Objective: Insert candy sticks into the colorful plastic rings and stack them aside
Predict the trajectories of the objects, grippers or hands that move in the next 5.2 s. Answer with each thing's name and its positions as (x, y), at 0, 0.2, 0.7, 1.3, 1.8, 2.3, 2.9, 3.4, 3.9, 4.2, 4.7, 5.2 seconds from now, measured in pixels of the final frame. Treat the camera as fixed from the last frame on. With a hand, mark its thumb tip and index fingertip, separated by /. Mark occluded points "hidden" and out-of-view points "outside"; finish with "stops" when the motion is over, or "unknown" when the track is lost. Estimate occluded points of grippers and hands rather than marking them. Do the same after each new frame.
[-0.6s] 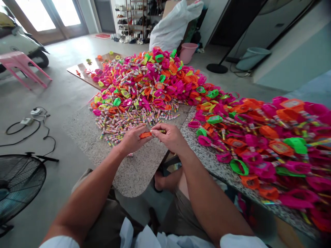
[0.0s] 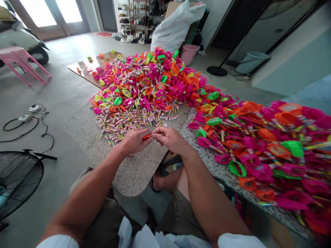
orange plastic ring: (147, 137) (147, 139) (150, 141) (152, 146) (153, 143) (213, 127) (319, 98) hidden hidden hidden hidden hidden
wrapped candy stick: (156, 135) (156, 137) (157, 139) (159, 142) (159, 140) (160, 142) outside hidden hidden hidden hidden hidden
left hand: (152, 139)/(150, 138) (154, 140)/(151, 140) (155, 143)/(152, 143) (158, 146)/(153, 147) (157, 144)/(155, 143) (157, 145)/(155, 145) (152, 140)/(154, 132) (151, 140)/(153, 140) (150, 135)/(152, 136) (154, 137)/(156, 138) (153, 137)/(156, 138) (151, 135)/(154, 134)
right hand: (152, 135)/(152, 138) (152, 137)/(155, 139) (154, 139)/(157, 141) (154, 138)/(161, 143) (155, 134)/(159, 139) (154, 136)/(160, 141) outside (235, 94)/(233, 94) (197, 99)/(204, 94) (186, 103)/(189, 99) (179, 109)/(175, 106) (172, 121)/(170, 121)

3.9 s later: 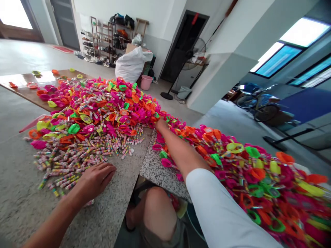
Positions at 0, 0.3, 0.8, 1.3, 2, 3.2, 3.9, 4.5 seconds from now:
orange plastic ring: hidden hidden (131, 144) (131, 144) (113, 163) (107, 165) (114, 174) (118, 179)
wrapped candy stick: hidden hidden hidden hidden hidden (121, 166) (125, 174) (128, 177)
orange plastic ring: hidden hidden (142, 142) (138, 144) (128, 156) stops
left hand: (114, 171)/(117, 171) (119, 172)/(122, 172) (118, 172)/(121, 171) (116, 170)/(119, 167) (114, 172)/(111, 165) (112, 173)/(111, 172) (119, 179)/(117, 174) (120, 183)/(121, 180)
right hand: (156, 123)/(160, 118) (148, 127)/(150, 123) (142, 134)/(139, 131) (138, 147)/(135, 146) unknown

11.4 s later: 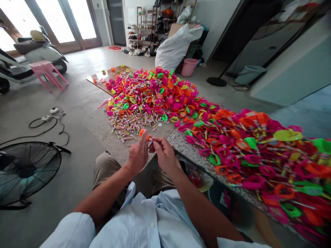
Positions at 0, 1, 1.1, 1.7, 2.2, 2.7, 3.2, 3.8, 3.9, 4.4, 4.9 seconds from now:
orange plastic ring: (144, 134) (147, 138) (147, 140) (140, 146) (141, 147) (143, 148) (141, 151) (144, 154) stops
wrapped candy stick: (151, 140) (153, 141) (153, 141) (149, 146) (151, 150) (148, 152) (150, 151) (150, 152) (151, 152) (151, 152) (154, 154)
left hand: (147, 144)/(146, 131) (147, 143)/(141, 132) (147, 143)/(143, 134) (141, 150)/(140, 151) (140, 151)/(140, 154) (145, 151)/(143, 149) (149, 153)/(147, 150) (147, 158)/(144, 152) (148, 158)/(145, 152) (148, 158)/(148, 154) (150, 159)/(150, 156)
right hand: (155, 142)/(152, 141) (151, 142)/(149, 137) (151, 143)/(148, 138) (148, 147)/(146, 144) (151, 153)/(151, 151) (147, 154)/(147, 153) (150, 153)/(145, 150) (151, 152)/(149, 153) (150, 153)/(148, 153) (150, 152)/(149, 154) (151, 154)/(151, 156)

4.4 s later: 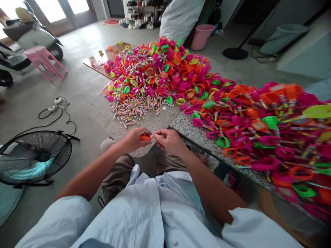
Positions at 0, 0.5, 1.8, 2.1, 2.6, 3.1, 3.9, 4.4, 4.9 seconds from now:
orange plastic ring: (146, 138) (146, 138) (222, 117) hidden hidden hidden hidden hidden hidden
wrapped candy stick: (154, 136) (156, 137) (238, 122) hidden hidden hidden hidden hidden hidden
green plastic ring: (169, 100) (169, 100) (169, 100) (169, 100) (169, 100) (169, 100) (166, 101) (147, 121) (133, 124)
left hand: (151, 142)/(150, 138) (152, 143)/(153, 140) (152, 140)/(152, 129) unknown
right hand: (153, 136)/(152, 138) (153, 137)/(153, 140) (235, 124)/(230, 126) unknown

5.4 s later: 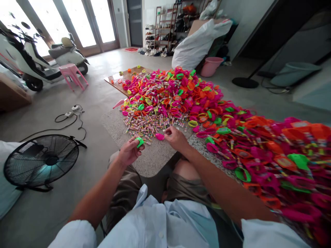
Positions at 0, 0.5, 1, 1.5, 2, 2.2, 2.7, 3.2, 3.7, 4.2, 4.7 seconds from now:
green plastic ring: (140, 143) (155, 142) (157, 142) (161, 141) (160, 144) (164, 143) (164, 154) (159, 151) (160, 153) (161, 154) (164, 154)
wrapped candy stick: (167, 130) (162, 140) (164, 141) (167, 142) (168, 147) (168, 148) (170, 148) (171, 149) (172, 151) (172, 153) (174, 153)
left hand: (138, 141)/(139, 139) (151, 143)/(153, 139) (160, 148)/(160, 142) (160, 144)/(159, 140) (159, 142)/(161, 139) (159, 145)/(160, 137) (163, 159)/(166, 155) (166, 155)/(161, 154) (168, 155)/(159, 157) (170, 158)/(161, 158) (172, 159)/(167, 155)
right hand: (165, 135)/(165, 133) (159, 142)/(162, 141) (162, 144)/(164, 143) (165, 144)/(166, 144) (165, 142)/(165, 143) (168, 139)/(165, 139) (164, 146)/(164, 148) (167, 150)/(165, 147) (167, 150)/(165, 150) (167, 153)/(164, 151) (169, 154)/(166, 154)

